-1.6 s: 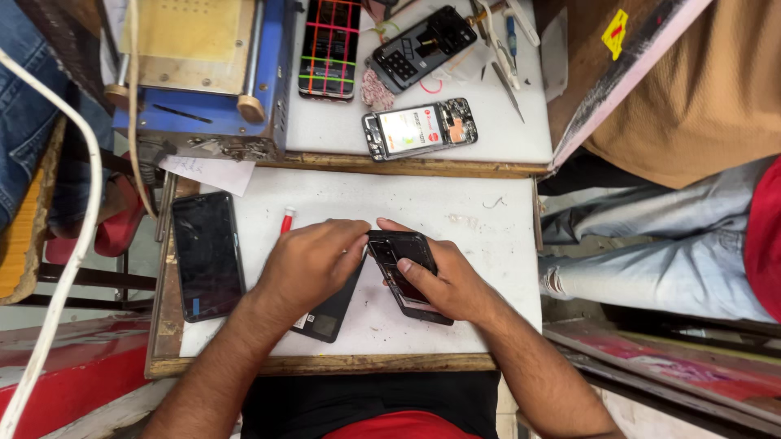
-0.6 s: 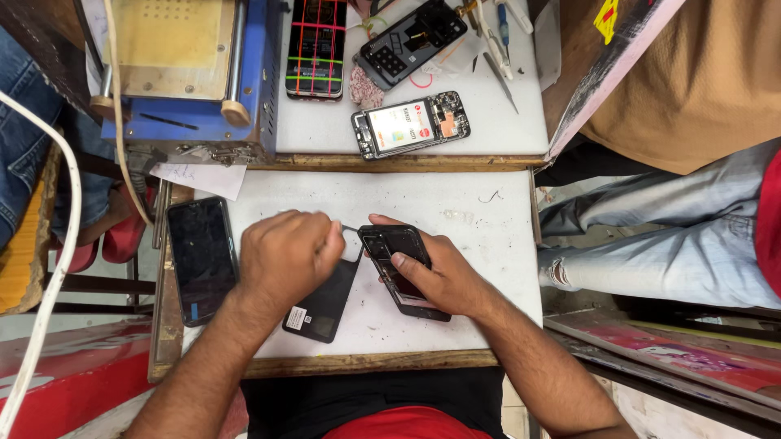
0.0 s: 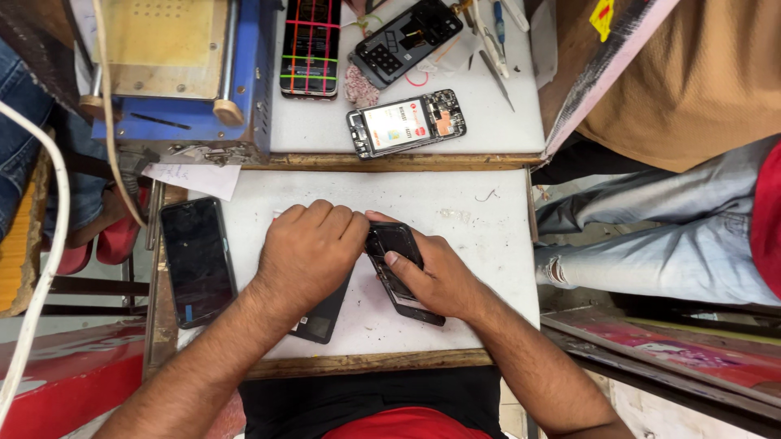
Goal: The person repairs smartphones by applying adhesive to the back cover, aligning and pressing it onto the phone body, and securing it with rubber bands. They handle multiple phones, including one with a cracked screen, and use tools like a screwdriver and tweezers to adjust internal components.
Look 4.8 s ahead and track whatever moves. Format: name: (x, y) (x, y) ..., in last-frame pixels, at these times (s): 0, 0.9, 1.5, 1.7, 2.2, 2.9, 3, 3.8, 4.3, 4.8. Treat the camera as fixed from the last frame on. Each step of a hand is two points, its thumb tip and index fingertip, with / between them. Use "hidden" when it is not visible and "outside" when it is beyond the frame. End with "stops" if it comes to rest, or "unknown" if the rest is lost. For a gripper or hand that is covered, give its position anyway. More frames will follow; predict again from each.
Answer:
black smartphone body: (403, 272) (399, 274) (399, 275) (397, 275) (403, 276) (408, 275) (413, 279) (423, 254) (334, 251) (333, 267)
left hand: (355, 231)/(350, 230) (351, 239)/(353, 223) (350, 240)/(353, 224) (348, 243)/(350, 226) (350, 247)/(350, 238) (334, 265)/(325, 278) (320, 243)/(314, 235) (399, 302)/(389, 258) (318, 297)/(332, 275) (322, 313)/(335, 289)
right hand: (388, 255)/(372, 215) (388, 260)/(370, 218) (385, 261)/(369, 220) (386, 262)/(369, 221) (388, 261)/(370, 217) (409, 252)/(380, 217) (419, 253)/(385, 215) (463, 211)/(414, 185) (432, 337)/(405, 298) (407, 334)/(382, 288)

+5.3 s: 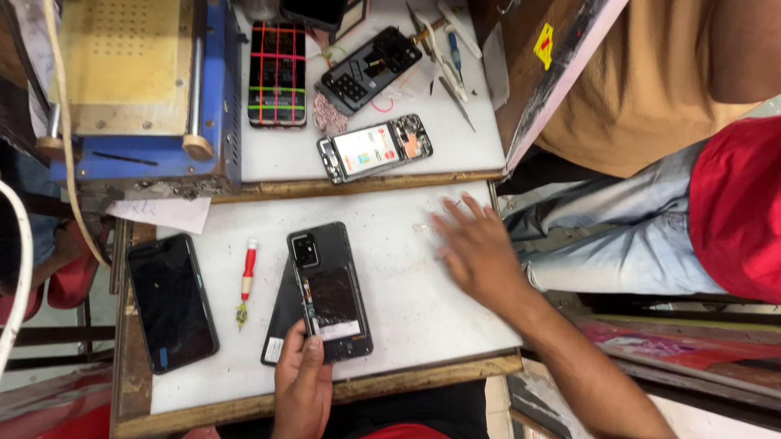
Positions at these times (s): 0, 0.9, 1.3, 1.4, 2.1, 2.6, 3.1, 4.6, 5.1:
black smartphone body: (330, 291) (385, 296) (372, 297) stops
dark gray phone back cover: (286, 310) (286, 310) (278, 311) (285, 311) (287, 284) stops
left hand: (313, 336)/(324, 313) (363, 338)/(351, 316) (331, 354)/(309, 324) (323, 363)/(302, 320) (294, 316)/(275, 292) (280, 277)/(275, 259) (327, 343)/(336, 312) (319, 349)/(324, 330) (311, 341)/(312, 335)
right hand: (439, 254)/(430, 216) (434, 264)/(436, 258) (313, 267)/(321, 256) (249, 254)/(260, 242) (413, 234)/(391, 220) (410, 295)/(400, 253) (408, 286)/(393, 253) (391, 305)/(375, 274) (704, 157)/(746, 130)

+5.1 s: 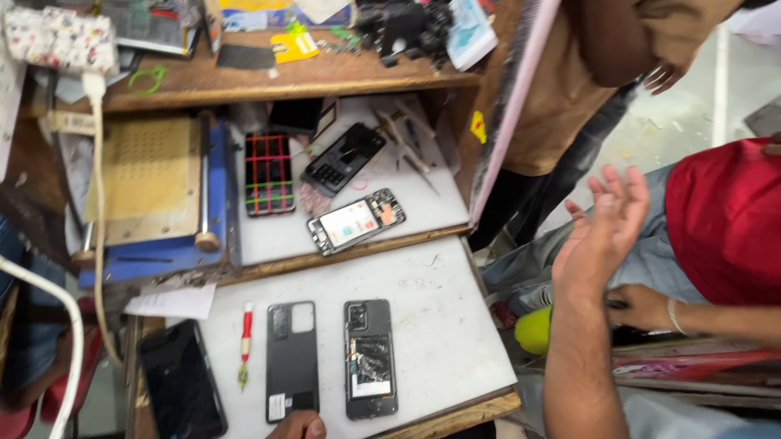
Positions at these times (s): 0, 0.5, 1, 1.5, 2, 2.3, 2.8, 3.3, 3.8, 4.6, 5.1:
glue tube with green nozzle: hidden (651, 180) (347, 409) (331, 406) outside (311, 429) (335, 420) (339, 414) (340, 394) (339, 367) (339, 348)
right hand: (605, 198)/(631, 174) (670, 177)/(691, 155) (361, 432)/(327, 354) (371, 397)/(364, 392) (413, 340)/(410, 336) (411, 342)/(409, 337) (409, 342)/(408, 337) (409, 342)/(408, 339) (411, 343)/(408, 338) stops

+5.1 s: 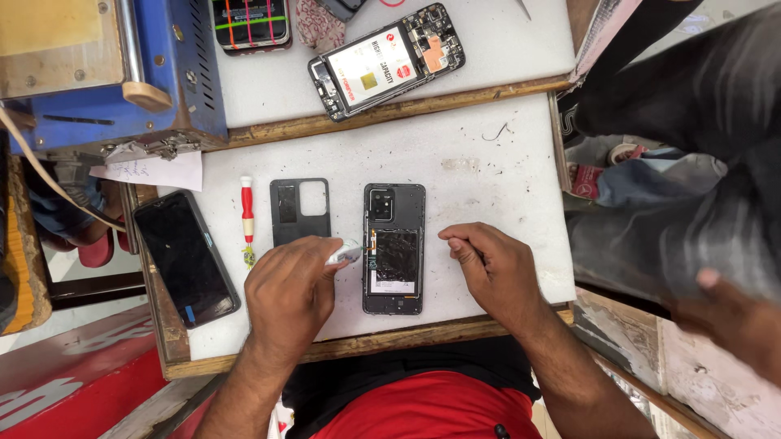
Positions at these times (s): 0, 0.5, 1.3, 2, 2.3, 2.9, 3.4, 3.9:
glue tube with green nozzle: (344, 254) (349, 225) (347, 198) (357, 183) (370, 182) (388, 179) (410, 184) (413, 190)
left hand: (331, 255)/(335, 240) (340, 224)/(340, 213) (342, 200)/(340, 187) (353, 183)/(348, 172) (362, 181)/(361, 170) (381, 178)/(382, 169) (406, 181)/(401, 172) (399, 189)/(406, 179)
right hand: (449, 243)/(443, 234) (451, 242)/(445, 234) (459, 237)/(448, 231) (471, 231)/(460, 221) (472, 231)/(462, 219) (476, 230)/(465, 218) (481, 228)/(474, 214) (481, 228)/(475, 215)

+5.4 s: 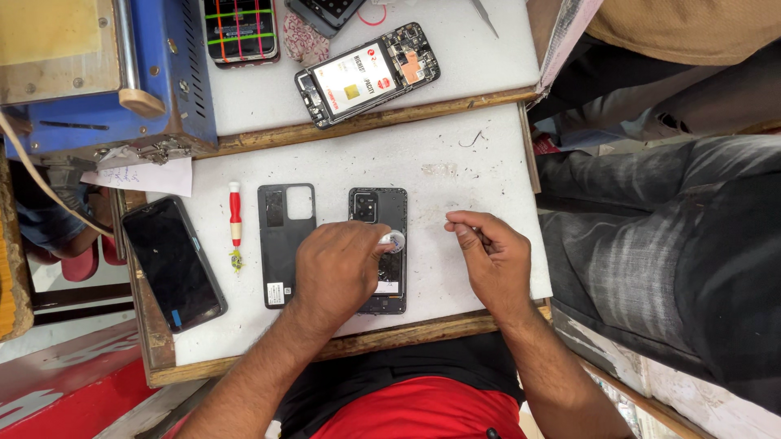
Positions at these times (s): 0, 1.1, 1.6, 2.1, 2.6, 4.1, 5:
glue tube with green nozzle: (392, 240) (392, 276) (390, 295) (383, 310) (370, 311) (337, 314) (371, 151)
left hand: (377, 238)/(385, 229) (383, 277)/(382, 266) (374, 296)/(380, 283) (365, 311)/(373, 299) (347, 312)/(357, 301) (313, 318)/(319, 302) (298, 245)/(263, 223)
right hand: (457, 229)/(450, 216) (452, 230)/(447, 218) (450, 231)/(446, 219) (450, 231)/(445, 219) (450, 230)/(445, 220) (444, 234)/(436, 225) (448, 239)/(435, 223)

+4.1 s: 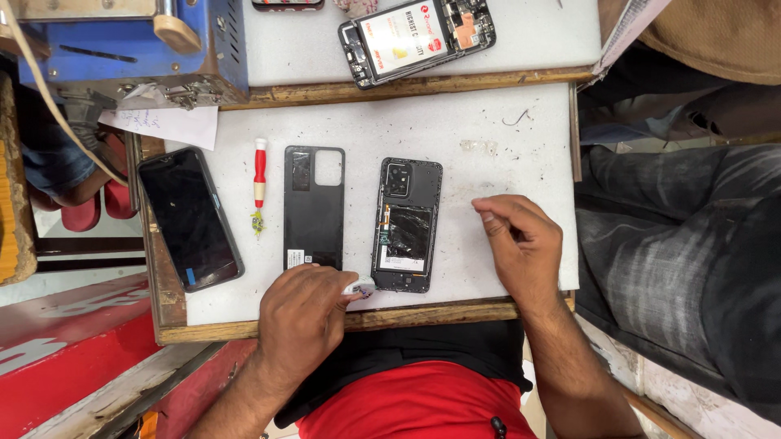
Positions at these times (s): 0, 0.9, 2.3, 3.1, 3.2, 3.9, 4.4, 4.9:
black smartphone body: (406, 224) (406, 224) (394, 214) (390, 225) (391, 227) (389, 219) (385, 253) (414, 264)
dark gray phone back cover: (314, 210) (314, 210) (393, 210) (384, 227) (384, 229) (378, 225) (378, 271) (415, 280)
glue tube with green nozzle: (359, 288) (410, 119) stops
left hand: (339, 289)/(349, 272) (332, 210)/(296, 183) (414, 244)/(375, 207) (400, 293)/(372, 240) (392, 295)/(371, 246) (381, 274)/(360, 240) (357, 292)/(338, 256) (407, 288)/(399, 270)
right hand: (483, 213)/(476, 203) (490, 218)/(478, 200) (462, 235)/(455, 229) (413, 250)/(405, 202) (397, 239)/(390, 189) (398, 247)/(383, 190) (377, 288)/(370, 267) (449, 218)/(434, 236)

